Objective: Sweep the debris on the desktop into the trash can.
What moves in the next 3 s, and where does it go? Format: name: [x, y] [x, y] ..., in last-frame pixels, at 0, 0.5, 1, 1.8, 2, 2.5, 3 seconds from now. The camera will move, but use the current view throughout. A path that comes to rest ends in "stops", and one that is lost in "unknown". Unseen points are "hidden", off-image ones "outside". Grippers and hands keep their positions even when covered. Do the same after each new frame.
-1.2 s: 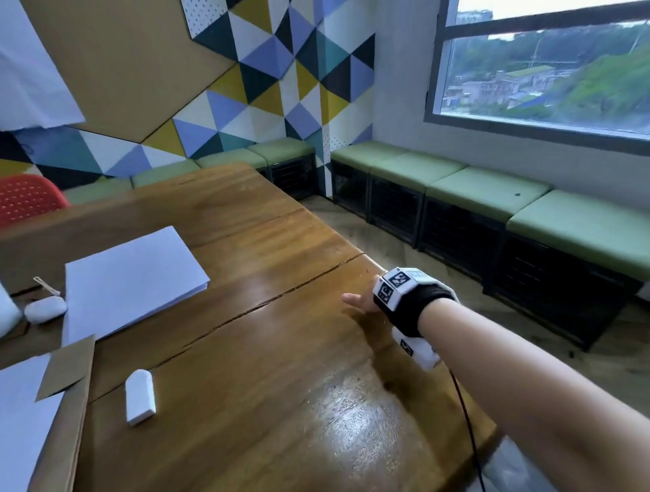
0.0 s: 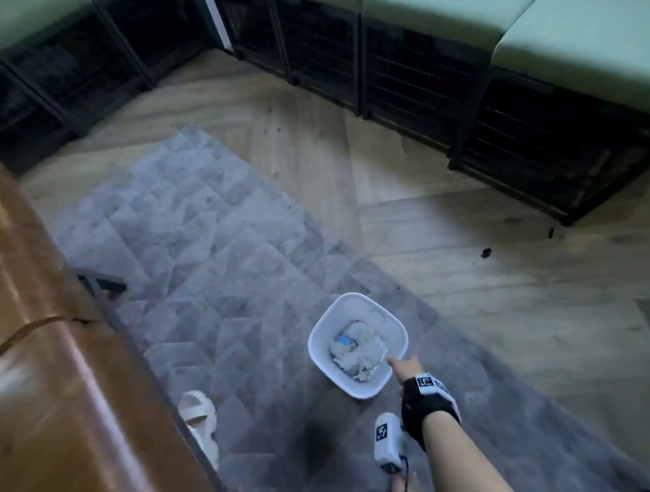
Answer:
white plastic trash can: [357, 345] hidden hidden [318, 474] [311, 420] [320, 434] [313, 454]

